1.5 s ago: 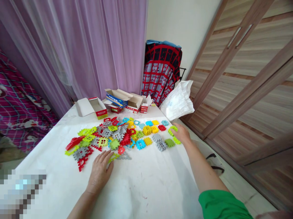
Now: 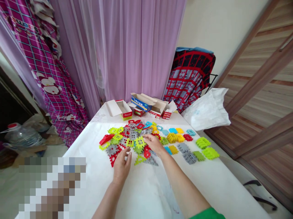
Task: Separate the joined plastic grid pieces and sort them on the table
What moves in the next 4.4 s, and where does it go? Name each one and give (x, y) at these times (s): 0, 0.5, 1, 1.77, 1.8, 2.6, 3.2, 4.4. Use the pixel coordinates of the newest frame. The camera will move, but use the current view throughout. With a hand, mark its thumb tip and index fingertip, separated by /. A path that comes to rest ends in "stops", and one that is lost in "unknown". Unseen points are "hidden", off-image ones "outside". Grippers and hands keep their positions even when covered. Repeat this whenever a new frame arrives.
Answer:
lime green grid piece: (140, 143) (138, 152) (138, 158) (145, 156) (149, 153) (209, 150) (204, 140) (206, 141)
left hand: (130, 153)/(130, 148) (136, 156)/(134, 151) (134, 153)/(134, 153) (134, 153)/(134, 149) (134, 153)/(134, 150) (138, 156)/(137, 156) (138, 156)/(137, 156) (119, 129)/(114, 126)
right hand: (143, 139)/(141, 137) (141, 151)/(142, 150) (143, 165)/(139, 150) (147, 163)/(148, 152) (152, 159)/(153, 150) (207, 142)/(211, 139) (202, 141)/(202, 136) (154, 156)/(150, 155)

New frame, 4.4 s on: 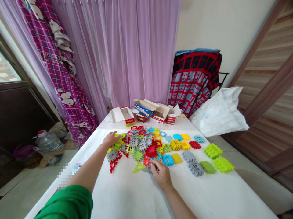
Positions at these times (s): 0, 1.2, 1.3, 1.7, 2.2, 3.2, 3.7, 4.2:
lime green open frame piece: hidden hidden (123, 147) (125, 140) (149, 159) (154, 162) (159, 163) (173, 154)
lime green piece with window: (116, 137) (126, 165) stops
left hand: (121, 136)/(117, 132) (130, 156)/(131, 146) (126, 149)/(126, 142) (127, 140)/(127, 140) (142, 161)/(147, 159) (151, 162)/(148, 164) (150, 162)/(148, 165) (136, 166)/(137, 166)
right hand: (153, 164)/(149, 163) (154, 163)/(150, 162) (154, 163)/(150, 162) (154, 163)/(150, 162) (154, 161)/(152, 157) (157, 170)/(156, 159) (160, 172)/(162, 160) (172, 158)/(176, 152)

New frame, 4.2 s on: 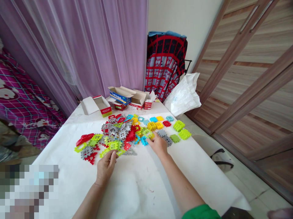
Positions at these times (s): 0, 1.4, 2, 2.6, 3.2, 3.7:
lime green open frame piece: (149, 134) (143, 129) stops
lime green grid piece: (114, 145) (114, 145) (114, 145) (114, 145) (114, 151) (120, 152)
left hand: (115, 153)/(117, 152) (116, 152)/(118, 154) (113, 152)/(116, 153) (109, 157)/(106, 151) (112, 152)/(114, 155) (119, 155)/(117, 150)
right hand: (148, 138)/(152, 132) (143, 133)/(148, 131) (142, 132)/(146, 130) (132, 148)/(130, 148) (125, 157)/(125, 145) (126, 158)/(124, 147)

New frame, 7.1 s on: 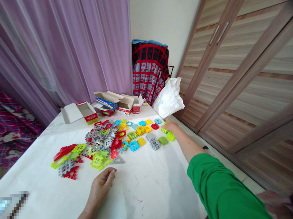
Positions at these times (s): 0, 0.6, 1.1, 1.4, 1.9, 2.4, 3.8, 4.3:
lime green piece with window: (98, 161) (97, 162) (90, 161) (103, 172) (109, 178) (158, 141) (165, 128) (165, 128)
left hand: (116, 170)/(116, 172) (99, 167)/(94, 161) (88, 163)/(91, 167) (99, 167)/(101, 176) (109, 167)/(107, 177) (91, 164)/(97, 167) (90, 166)/(97, 169) (93, 165)/(99, 170)

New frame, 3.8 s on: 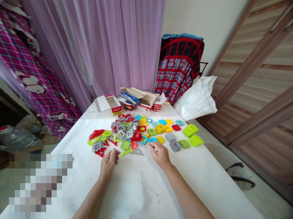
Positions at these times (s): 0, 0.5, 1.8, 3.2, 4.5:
solid green square piece: (125, 145) (125, 145) (130, 149) (188, 142) (185, 143)
left hand: (116, 149)/(120, 154) (117, 149)/(121, 155) (126, 148)/(128, 153) (137, 155)/(136, 156) (131, 155)/(132, 156)
right hand: (152, 146)/(147, 145) (140, 153)/(135, 153) (135, 160)/(137, 144) (194, 147)/(188, 137) (146, 145)/(143, 145)

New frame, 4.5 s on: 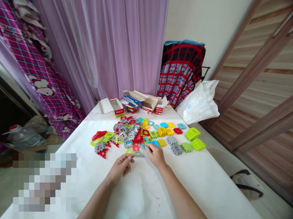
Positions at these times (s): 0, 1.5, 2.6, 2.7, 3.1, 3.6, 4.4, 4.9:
solid red square piece: hidden hidden (135, 137) (135, 137) (137, 140) (135, 146) (139, 150) (143, 153)
solid red square piece: hidden hidden (139, 140) (139, 140) (139, 140) (138, 140) (138, 140) (135, 145)
bunch of gray grid pieces: (129, 131) (129, 131) (119, 131) (113, 132) stops
left hand: (133, 157)/(134, 157) (118, 148)/(124, 147) (135, 139)/(134, 132) (132, 141)/(131, 134) (133, 142)/(135, 139) (134, 142)/(134, 146) (135, 144)/(133, 145) (136, 147)/(134, 142)
right hand: (147, 147)/(144, 147) (144, 146)/(142, 145) (147, 142)/(144, 143) (148, 143)/(145, 143) (149, 144)/(147, 144) (147, 146)/(145, 142) (145, 151)/(143, 148) (148, 154)/(147, 151)

